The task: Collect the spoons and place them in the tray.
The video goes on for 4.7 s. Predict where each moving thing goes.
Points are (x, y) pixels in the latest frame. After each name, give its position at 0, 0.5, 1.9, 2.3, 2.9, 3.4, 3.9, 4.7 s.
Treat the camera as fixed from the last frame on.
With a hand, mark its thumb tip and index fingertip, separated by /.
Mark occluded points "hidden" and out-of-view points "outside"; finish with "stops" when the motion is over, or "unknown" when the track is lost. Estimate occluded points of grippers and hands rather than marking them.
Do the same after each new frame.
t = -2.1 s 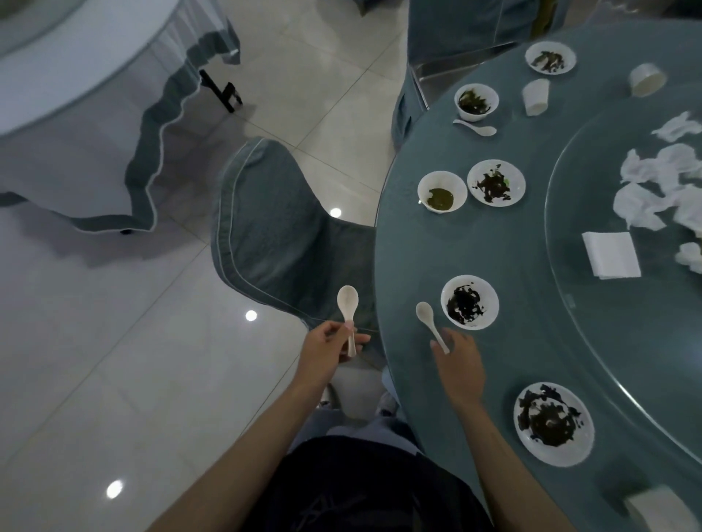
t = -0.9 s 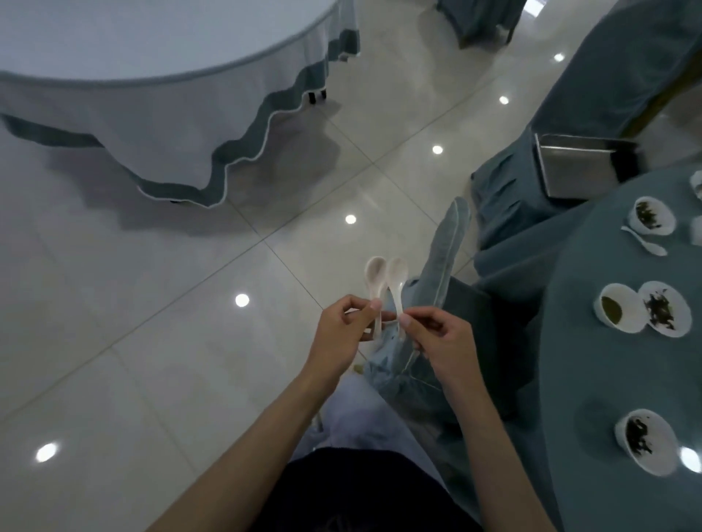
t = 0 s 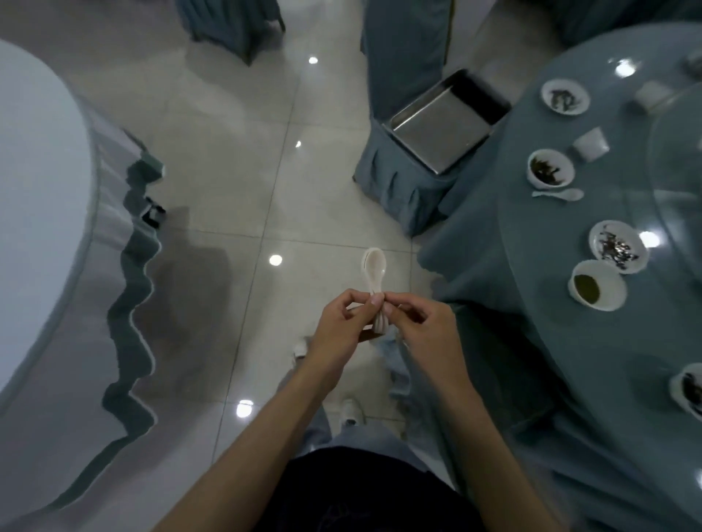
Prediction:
stack of white spoons: (374, 276) (398, 197) (494, 138) (485, 106) (497, 73) (519, 46) (501, 46) (460, 93)
white soup spoon: (562, 195) (562, 195) (569, 193) (570, 186) (510, 54) (525, 33) hidden hidden
left hand: (378, 297)/(379, 307) (392, 199)/(392, 212) (493, 128)/(488, 134) (481, 90)/(476, 98) (494, 55)/(487, 70) (521, 32)/(513, 50) (504, 36)/(498, 48) (458, 81)/(456, 85)
right hand: (383, 304)/(381, 298) (406, 213)/(402, 209) (542, 195)/(535, 196) (544, 181)/(541, 188) (489, 64)/(489, 65) (517, 43)/(517, 45) (503, 45)/(503, 44) (473, 83)/(473, 84)

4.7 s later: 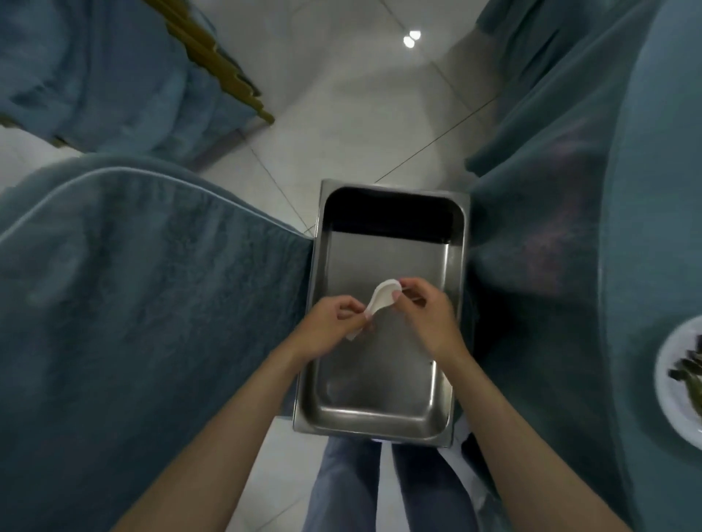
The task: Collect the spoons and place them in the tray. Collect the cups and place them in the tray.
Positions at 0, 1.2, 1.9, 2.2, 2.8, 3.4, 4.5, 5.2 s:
stack of white spoons: (378, 301) (389, 242) stops
left hand: (370, 316)/(369, 319) (375, 243)/(369, 234) (426, 373)/(427, 366) (554, 524)/(568, 527) outside outside outside unknown
right hand: (397, 296)/(394, 287) (415, 263)/(414, 257) (662, 513)/(649, 500) outside outside outside outside outside

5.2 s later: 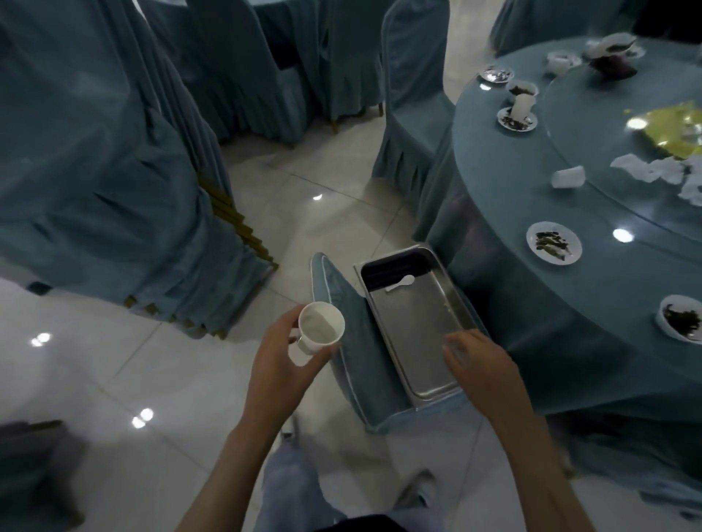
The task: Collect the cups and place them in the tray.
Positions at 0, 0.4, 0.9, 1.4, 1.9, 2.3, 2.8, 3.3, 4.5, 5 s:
white cup: (319, 328) (194, 278) (204, 189) (285, 120) (362, 78) (412, 72) (491, 81) (511, 80) (485, 12) (497, 10)
white cup: (568, 178) (568, 178) (568, 178) (568, 178) (568, 178) (568, 178) (568, 178) (568, 172) (496, 27) (503, 27)
left hand: (335, 348)/(310, 310) (201, 291)/(192, 259) (211, 198)/(205, 174) (286, 131)/(290, 109) (360, 90)/(373, 74) (409, 84)/(423, 71) (483, 91)/(500, 80) (505, 86)/(519, 83) (485, 23)/(498, 20) (494, 25)/(510, 16)
right hand: (448, 351)/(446, 345) (327, 288)/(327, 287) (323, 213)/(326, 212) (364, 172)/(366, 173) (403, 139)/(405, 141) (455, 136)/(457, 140) (546, 162)/(560, 169) (566, 152)/(579, 173) (487, 18)/(510, 15) (499, 14)/(516, 16)

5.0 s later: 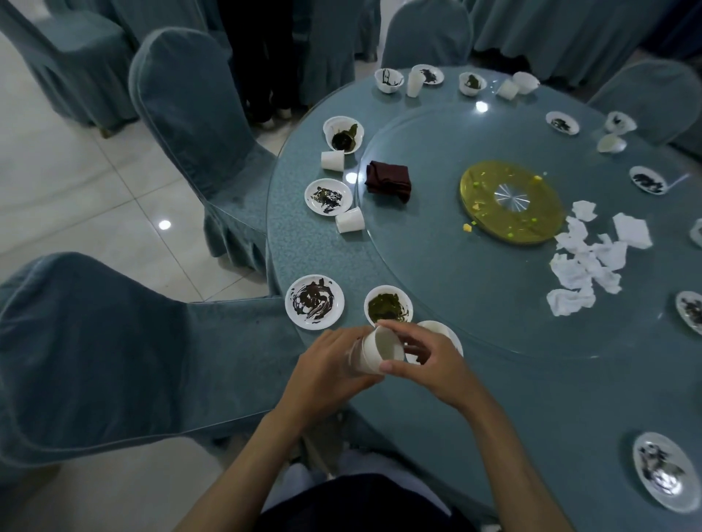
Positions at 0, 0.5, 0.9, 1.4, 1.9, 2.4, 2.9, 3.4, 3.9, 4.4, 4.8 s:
white cup: (360, 355) (374, 354) (391, 357) (386, 366) (356, 377) (264, 423) outside outside outside outside outside
white cup: (381, 350) (398, 346) (403, 352) (395, 361) (362, 370) (273, 411) hidden hidden hidden hidden hidden
white cup: (431, 338) (431, 338) (431, 338) (431, 338) (425, 337) (333, 363) outside outside outside outside outside
left hand: (384, 377)/(373, 330) (399, 378)/(392, 327) (418, 377)/(402, 333) (408, 386)/(388, 337) (377, 394)/(353, 349) (292, 432)/(254, 391) outside outside outside outside outside
right hand: (380, 364)/(382, 322) (408, 365)/(405, 324) (408, 377)/(402, 331) (417, 371)/(414, 336) (421, 349)/(426, 318) (332, 375)/(331, 333) outside outside outside outside outside

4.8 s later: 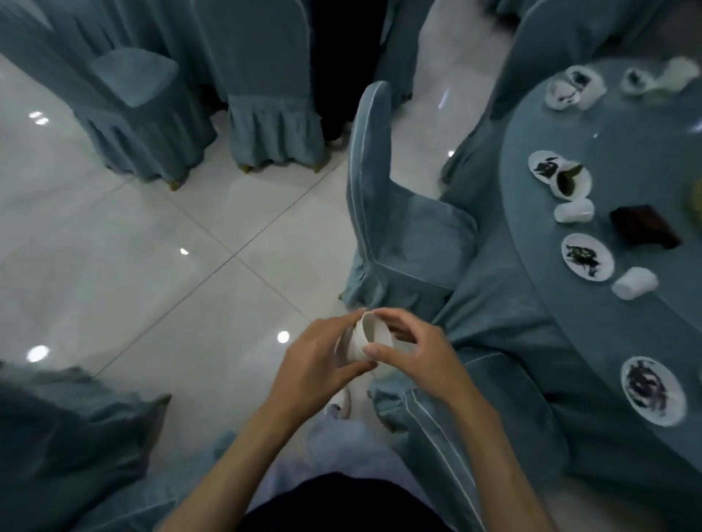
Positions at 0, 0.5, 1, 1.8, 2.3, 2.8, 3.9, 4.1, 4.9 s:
white cup: (353, 340) (415, 221) (476, 185) (574, 184) (572, 180) (524, 154) (547, 149) (557, 151) (547, 142)
white cup: (372, 336) (427, 213) (489, 176) (597, 174) (592, 170) hidden hidden hidden hidden
white cup: (634, 283) (634, 283) (634, 283) (635, 283) (644, 246) (542, 168) (554, 160) (562, 162) (541, 152)
left hand: (379, 362)/(367, 313) (422, 239)/(424, 203) (475, 202)/(488, 167) (573, 202)/(585, 174) (573, 194)/(579, 167) (535, 170)/(544, 145) (554, 165)/(564, 137) (560, 167)/(574, 139) (553, 155)/(549, 129)
right hand: (367, 350)/(371, 314) (448, 240)/(459, 236) (544, 267)/(555, 266) (634, 273)/(658, 276) (644, 231)/(672, 234) (536, 161)/(557, 149) (561, 147)/(568, 136) (573, 146)/(576, 139) (577, 193)/(583, 215)

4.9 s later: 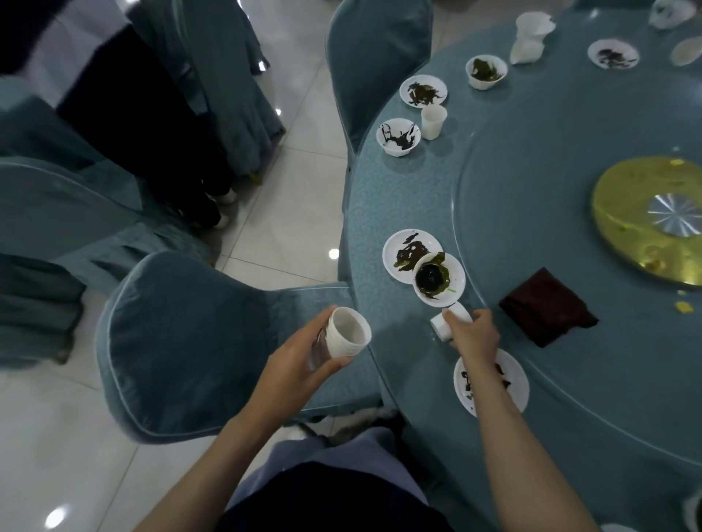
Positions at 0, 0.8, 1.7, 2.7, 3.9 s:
white cup: (339, 338) (169, 386) outside (172, 126) (328, 27)
white cup: (451, 321) (204, 363) outside (181, 129) (336, 30)
left hand: (351, 362)/(339, 308) (178, 413)/(179, 355) outside (165, 147)/(182, 113) (320, 42)/(341, 15)
right hand: (442, 310)/(467, 314) (195, 381)/(231, 332) outside/(27, 282) (213, 165)/(231, 161) (393, 101)/(413, 96)

